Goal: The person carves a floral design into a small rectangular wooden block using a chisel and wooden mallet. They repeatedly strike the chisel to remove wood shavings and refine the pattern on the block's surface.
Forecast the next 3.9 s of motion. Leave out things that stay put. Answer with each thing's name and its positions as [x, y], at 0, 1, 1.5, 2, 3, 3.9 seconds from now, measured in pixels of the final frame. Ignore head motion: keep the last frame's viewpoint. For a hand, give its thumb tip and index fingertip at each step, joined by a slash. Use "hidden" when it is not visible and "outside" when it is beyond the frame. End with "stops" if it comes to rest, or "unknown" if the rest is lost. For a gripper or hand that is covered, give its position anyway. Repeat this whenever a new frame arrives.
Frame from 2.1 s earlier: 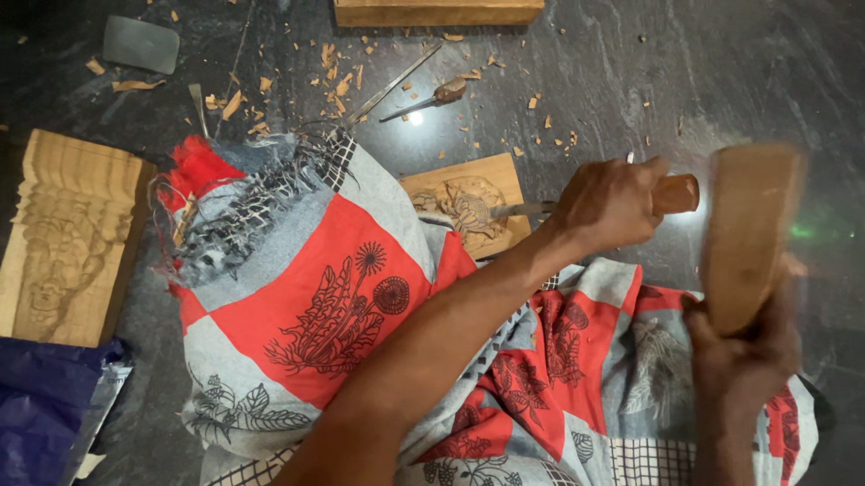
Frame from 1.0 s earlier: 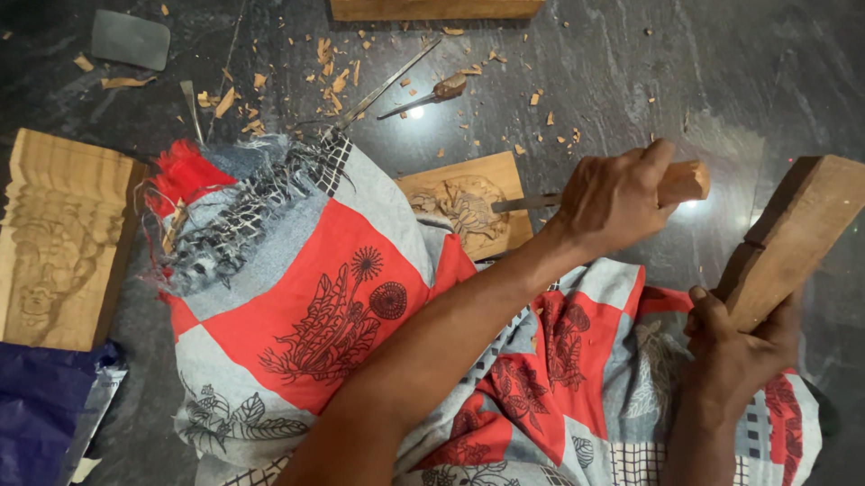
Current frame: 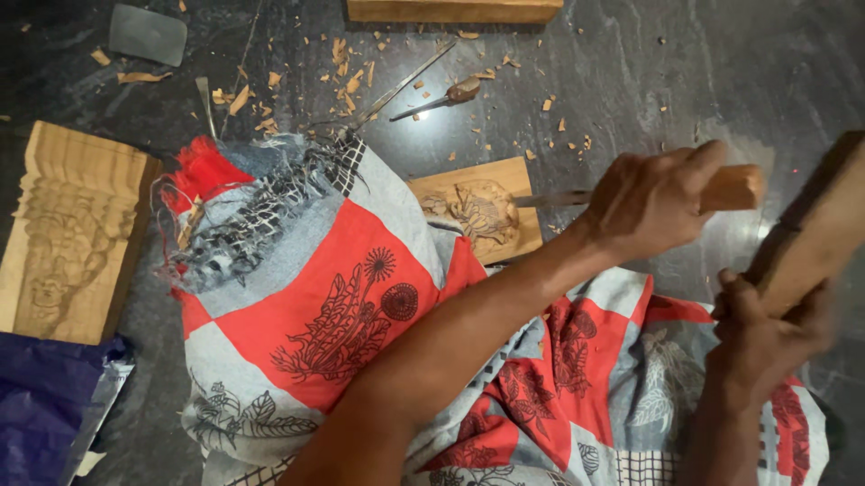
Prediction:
wooden block mallet: [808, 232] [761, 194] [786, 231] [736, 226] [789, 177] [759, 180]
large chisel with light wooden handle: [635, 194] [609, 190] [582, 46] [587, 73] [593, 119] [612, 93]
left hand: [706, 192]/[707, 162] [667, 185]/[668, 157] [636, 6]/outside [641, 12]/[609, 24] [645, 87]/[629, 81] [637, 54]/[628, 57]
right hand: [726, 272]/[782, 254] [719, 257]/[794, 213] [706, 273]/[752, 247] [678, 276]/[721, 239] [706, 241]/[768, 202] [692, 245]/[750, 206]

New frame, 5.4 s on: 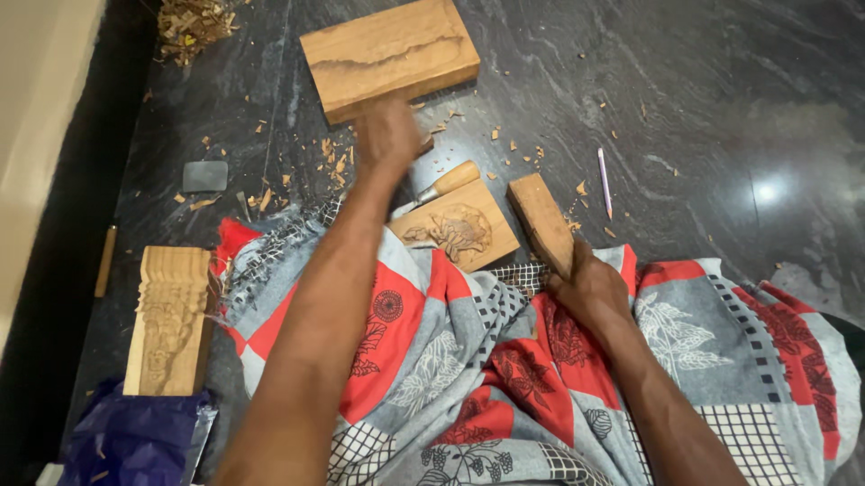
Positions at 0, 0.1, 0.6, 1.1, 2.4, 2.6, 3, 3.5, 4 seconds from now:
wooden block mallet: [543, 227] [542, 225] [538, 222] [537, 219] [535, 218] [539, 221] [560, 143] [583, 156] [528, 161]
small chisel with dark worn handle: [423, 144] [423, 144] [425, 152] [449, 176] [450, 197] [451, 195] [472, 204] [450, 200] [476, 209]
left hand: [414, 125]/[410, 128] [383, 139]/[380, 132] [427, 141]/[426, 134] [436, 158]/[439, 152] [456, 192]/[453, 187] [456, 192]/[453, 190] [468, 200]/[470, 195] [449, 193]/[454, 188] [468, 210]/[472, 199]
right hand: [549, 279]/[573, 243] [549, 278]/[573, 244] [548, 275]/[571, 239] [542, 272]/[567, 241] [543, 271]/[568, 246] [552, 270]/[574, 252] [562, 229]/[604, 188] [579, 229]/[622, 203] [541, 237]/[584, 199]

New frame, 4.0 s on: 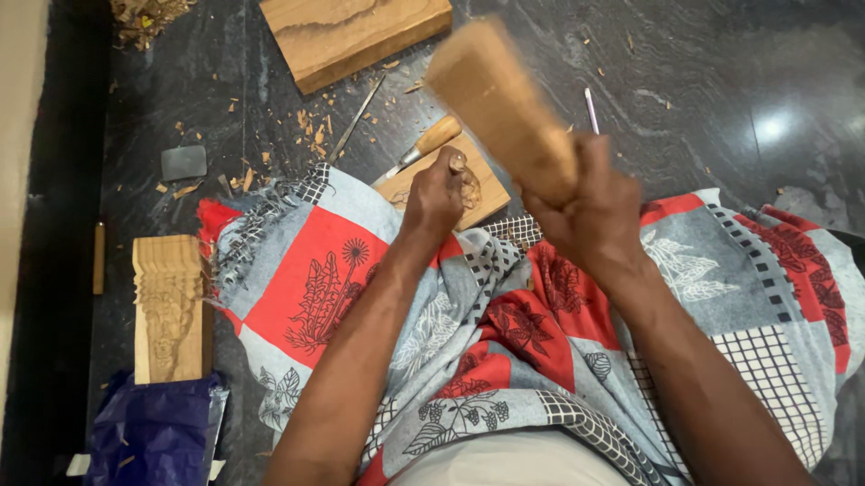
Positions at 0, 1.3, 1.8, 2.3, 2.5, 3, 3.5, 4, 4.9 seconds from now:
wooden block mallet: [506, 115] [482, 142] [549, 100] [542, 103] [553, 100] [516, 140] [574, 110] [579, 112] [568, 113]
small chisel with dark worn handle: [456, 169] [445, 168] [439, 159] [438, 158] [437, 155] [462, 171] [443, 158] stops
left hand: [457, 176]/[460, 164] [447, 172]/[452, 163] [445, 165]/[450, 158] [448, 163]/[452, 154] [446, 159]/[451, 151] [460, 182]/[468, 174] [455, 165]/[459, 157] stops
right hand: [527, 192]/[566, 147] [535, 192]/[551, 153] [554, 171]/[595, 139] [558, 177]/[590, 143] [562, 172]/[598, 143] [556, 196]/[577, 162] [570, 191]/[613, 165] stops

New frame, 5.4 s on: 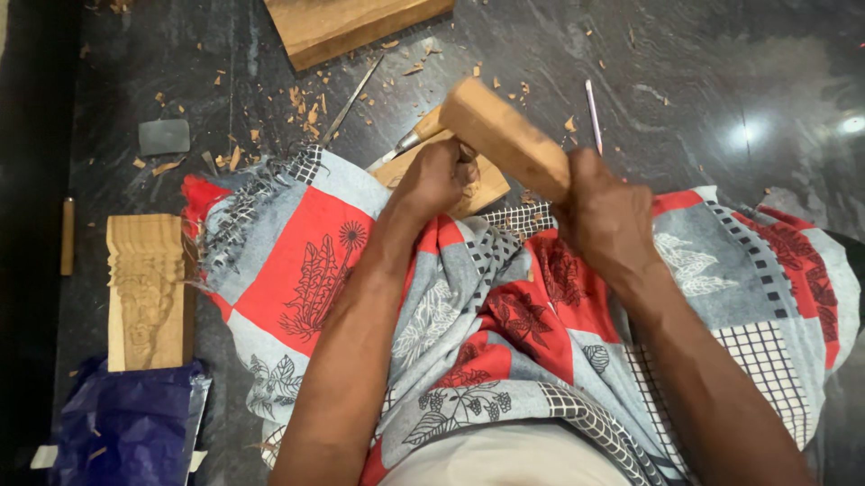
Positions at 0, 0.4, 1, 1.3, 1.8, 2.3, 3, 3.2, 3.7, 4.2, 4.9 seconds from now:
wooden block mallet: [510, 142] [609, 99] [532, 110] [570, 117] [593, 105] [591, 108] [556, 111] [512, 153] [603, 140] [591, 143] [545, 151]
small chisel with dark worn handle: [462, 161] [445, 145] [467, 152] [441, 143] [446, 147] [446, 147] [456, 159] [460, 170] [432, 137] [446, 152] [470, 176]
left hand: [463, 169]/[467, 162] [455, 157]/[458, 151] [464, 169]/[469, 166] [451, 154]/[459, 147] [458, 161]/[460, 155] [455, 160]/[461, 154] [454, 175]/[462, 169] [455, 182]/[467, 173] [440, 138]/[439, 131] [458, 159]/[458, 154] [466, 175]/[470, 170]
right hand: [560, 191]/[589, 162] [582, 180]/[631, 154] [559, 184]/[589, 163] [563, 195]/[605, 170] [576, 187]/[626, 163] [573, 187]/[621, 162] [559, 198]/[599, 166] [554, 215]/[571, 179] [583, 216]/[625, 192] [579, 217]/[618, 196] [569, 212]/[598, 184]

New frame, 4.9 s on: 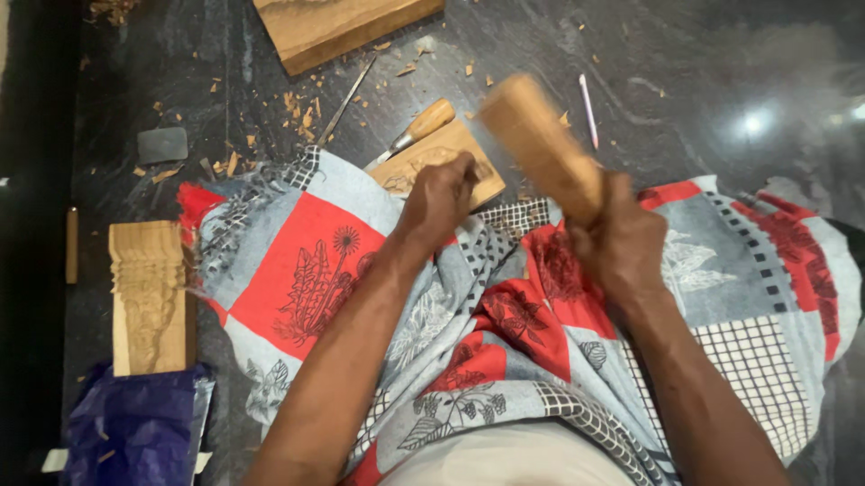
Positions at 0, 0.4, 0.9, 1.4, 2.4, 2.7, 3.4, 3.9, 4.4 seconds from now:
wooden block mallet: [543, 149] [580, 133] [562, 123] [567, 130] [512, 146] [516, 155] [530, 174] [556, 162] [552, 162]
small chisel with dark worn handle: [468, 175] [433, 155] [439, 156] [436, 156] [459, 169] [460, 170] [447, 172] [437, 163] [434, 163]
left hand: [464, 174]/[467, 169] [444, 164]/[451, 155] [450, 165]/[454, 160] [447, 163]/[451, 158] [464, 167]/[466, 166] [463, 172]/[465, 168] [452, 168]/[455, 163] stops
right hand: [569, 211]/[598, 183] [579, 205]/[626, 180] [568, 195]/[613, 166] [570, 201]/[614, 172] [559, 210]/[579, 169] [562, 216]/[576, 178] [562, 232]/[586, 198] [566, 226]/[604, 199] [565, 227]/[601, 198]

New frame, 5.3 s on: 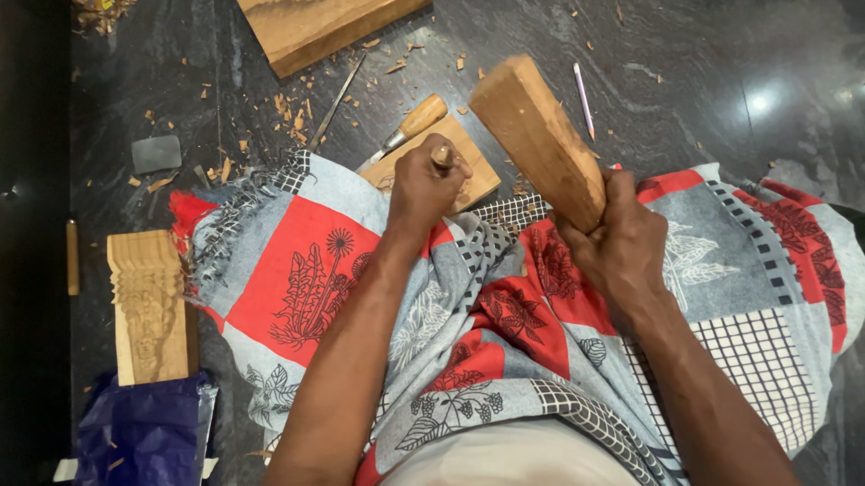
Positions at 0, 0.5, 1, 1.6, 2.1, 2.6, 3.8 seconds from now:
wooden block mallet: [539, 144] [506, 157] [577, 152] [516, 118] [514, 118] [512, 119] [512, 142]
small chisel with dark worn handle: [442, 162] [449, 170] [451, 115] [337, 90] [382, 73] [381, 86] [409, 89]
left hand: [459, 166]/[457, 165] [467, 172]/[462, 169] [469, 115]/[471, 99] [351, 84]/[355, 78] [389, 61]/[393, 49] [384, 39]/[388, 35] [427, 78]/[425, 53]
right hand: [556, 216]/[593, 184] [560, 217]/[579, 186] [563, 210]/[591, 181] [531, 165]/[550, 142] [520, 174]/[548, 136] [521, 183]/[548, 134] [504, 197]/[543, 165]

